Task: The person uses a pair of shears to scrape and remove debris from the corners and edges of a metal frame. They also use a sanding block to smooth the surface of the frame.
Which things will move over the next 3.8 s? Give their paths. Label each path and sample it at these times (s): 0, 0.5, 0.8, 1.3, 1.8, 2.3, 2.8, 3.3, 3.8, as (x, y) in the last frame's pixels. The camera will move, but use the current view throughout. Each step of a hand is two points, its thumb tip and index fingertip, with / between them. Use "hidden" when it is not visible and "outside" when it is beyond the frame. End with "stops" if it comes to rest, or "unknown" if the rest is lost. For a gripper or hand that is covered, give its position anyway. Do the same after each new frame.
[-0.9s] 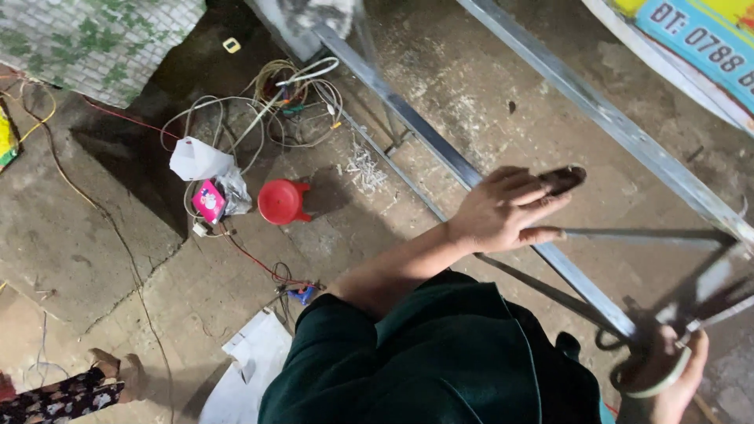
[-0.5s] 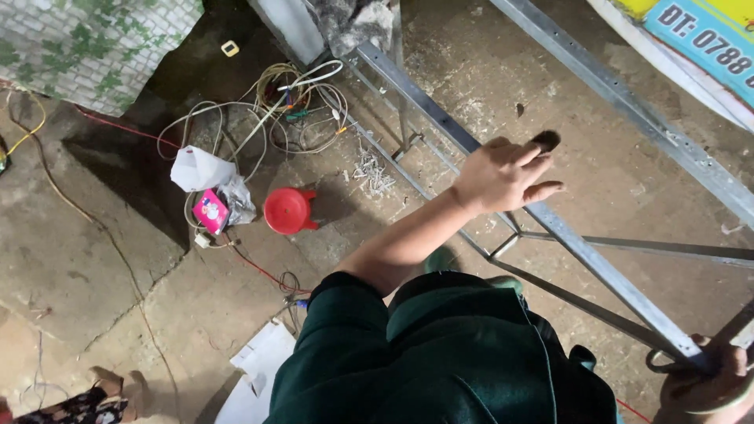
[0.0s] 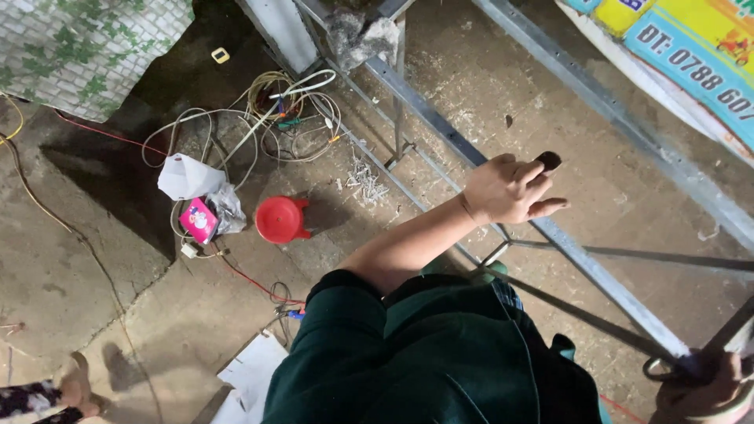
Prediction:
large shears with pale loop handles: (719, 371) (682, 377) (705, 378) (675, 408) (650, 408) (684, 415) (679, 394) outside outside
reddish-brown sanding block: (543, 164) (509, 143) (512, 140) (500, 139) (494, 143) (491, 142) (689, 275) outside (743, 189)
left hand: (567, 206)/(543, 183) (535, 167)/(525, 154) (517, 140)/(512, 134) (505, 133)/(502, 126) (499, 134)/(499, 128) (499, 135)/(498, 129) (674, 347)/(691, 297) (739, 275)/outside (725, 252)/outside
right hand: (702, 375)/(696, 367) (660, 392)/(641, 354) (655, 397)/(732, 345) (659, 418)/(684, 384) (629, 410)/(668, 392) (667, 422)/(712, 391) (658, 410)/(693, 380) (728, 363)/outside outside

